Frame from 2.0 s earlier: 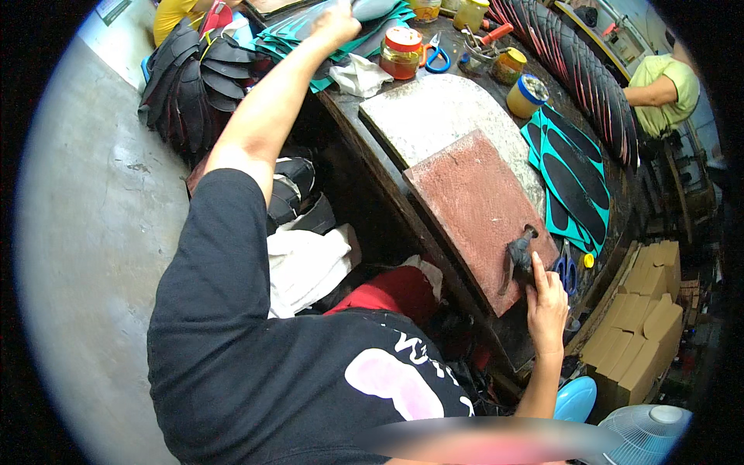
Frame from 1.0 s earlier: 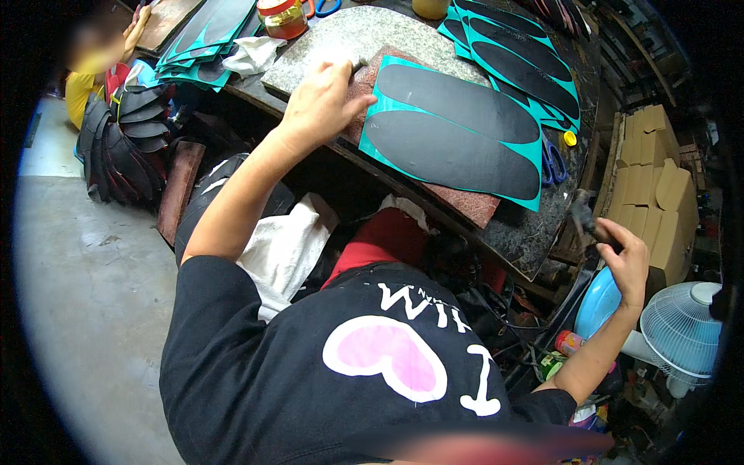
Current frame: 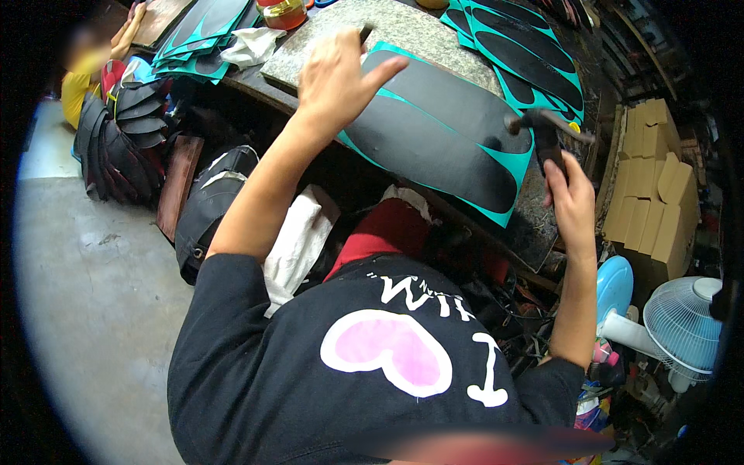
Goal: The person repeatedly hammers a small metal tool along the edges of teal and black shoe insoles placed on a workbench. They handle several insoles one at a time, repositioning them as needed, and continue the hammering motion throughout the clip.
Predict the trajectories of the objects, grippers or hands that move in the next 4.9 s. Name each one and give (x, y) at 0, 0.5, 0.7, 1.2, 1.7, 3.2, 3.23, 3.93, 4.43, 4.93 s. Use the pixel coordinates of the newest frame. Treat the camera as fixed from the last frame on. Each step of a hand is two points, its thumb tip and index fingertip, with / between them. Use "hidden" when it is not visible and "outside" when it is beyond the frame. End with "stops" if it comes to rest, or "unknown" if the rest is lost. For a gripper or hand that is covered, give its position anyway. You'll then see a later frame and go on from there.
claw hammer: (546, 137) (509, 75) (518, 53) (513, 70) (496, 68) (569, 68) (541, 74) (521, 108) (522, 104) (603, 71)
small metal punch tool: (365, 34) (406, 46) (406, 47) (407, 46) (446, 54) (470, 64) (477, 64) (419, 44) (444, 46) (459, 58)
left hand: (387, 61)/(361, 44) (416, 47)/(416, 43) (416, 47)/(415, 44) (422, 47)/(420, 43) (444, 58)/(435, 53) (469, 72)/(466, 66) (474, 77)/(471, 70) (432, 49)/(428, 46) (457, 50)/(454, 51) (468, 65)/(463, 58)
right hand: (545, 163)/(544, 157) (511, 99)/(510, 94) (522, 81)/(529, 59) (515, 91)/(524, 70) (508, 91)/(519, 64) (546, 104)/(563, 74) (532, 103)/(549, 73) (527, 129)/(536, 111) (526, 127)/(534, 108) (594, 118)/(607, 86)

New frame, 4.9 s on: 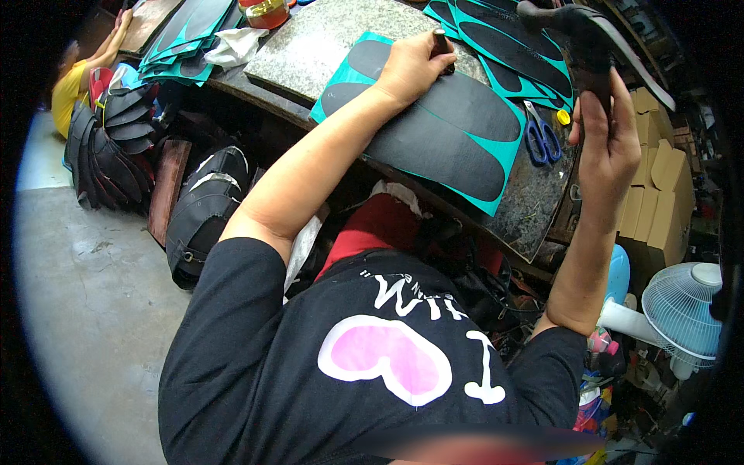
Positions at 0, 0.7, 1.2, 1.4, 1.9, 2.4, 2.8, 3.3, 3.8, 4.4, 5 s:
claw hammer: (589, 52) (519, 95) (526, 94) (532, 86) (529, 80) (496, 64) (474, 46) (477, 48) (497, 46) (508, 64) (516, 73)
small metal punch tool: (443, 49) (404, 36) (437, 36) (434, 46) (437, 44) (383, 34) (416, 39) (427, 46) (437, 43) (451, 54) (414, 33)
left hand: (452, 56)/(447, 49) (415, 39)/(411, 37) (448, 47)/(442, 41) (448, 53)/(440, 51) (443, 45)/(438, 43) (398, 36)/(394, 35) (415, 43)/(410, 36) (433, 55)/(426, 44) (434, 56)/(431, 48) (447, 61)/(444, 56) (426, 33)/(425, 31)
right hand: (582, 100)/(594, 68) (526, 120)/(534, 97) (531, 122)/(540, 97) (537, 112)/(546, 89) (532, 105)/(542, 84) (505, 89)/(514, 61) (480, 67)/(490, 36) (479, 72)/(491, 47) (494, 78)/(506, 47) (507, 87)/(520, 62) (519, 98)/(531, 76)

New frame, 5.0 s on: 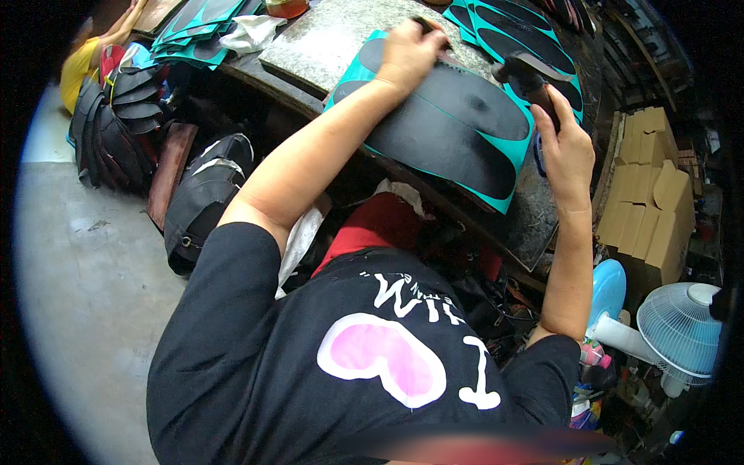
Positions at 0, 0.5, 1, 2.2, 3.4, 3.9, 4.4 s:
claw hammer: (531, 83) (545, 49) (538, 58) (581, 51) (552, 51) (550, 55) (566, 47)
small metal punch tool: (432, 35) (410, 37) (419, 38) (449, 48) (422, 39) (423, 38) (444, 45)
left hand: (444, 36)/(443, 33) (423, 39)/(420, 38) (429, 40)/(426, 38) (458, 56)/(453, 44) (432, 42)/(428, 38) (434, 41)/(433, 41) (455, 55)/(451, 44)
right hand: (533, 107)/(545, 87) (546, 86)/(558, 56) (543, 89)/(556, 64) (559, 92)/(579, 64) (555, 89)/(569, 62) (551, 89)/(562, 65) (540, 84)/(557, 58)

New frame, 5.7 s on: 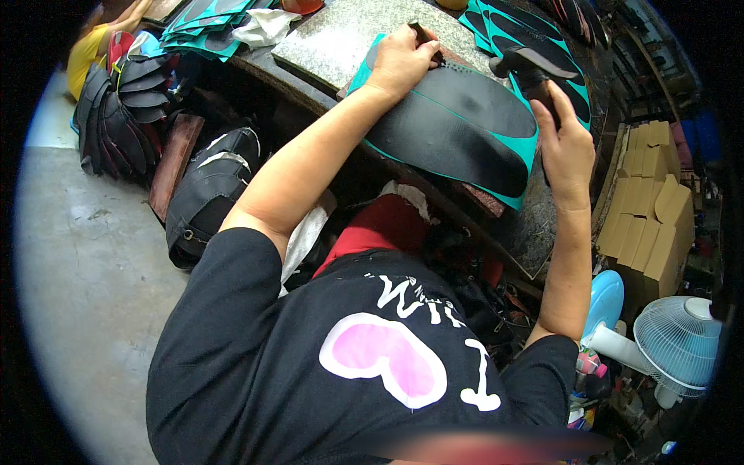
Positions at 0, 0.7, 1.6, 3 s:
teal sheet with two black insoles: (449, 121) (449, 120) (464, 123) (452, 87)
claw hammer: (532, 79) (540, 78) (552, 181) (537, 143)
small metal punch tool: (424, 41) (430, 42) (564, 85) (378, 27)
left hand: (439, 43)/(437, 41) (443, 47)/(438, 45) (561, 100)/(562, 92) (389, 27)/(389, 24)
right hand: (533, 101)/(548, 80) (540, 105)/(555, 84) (550, 203)/(564, 183) (540, 159)/(534, 156)

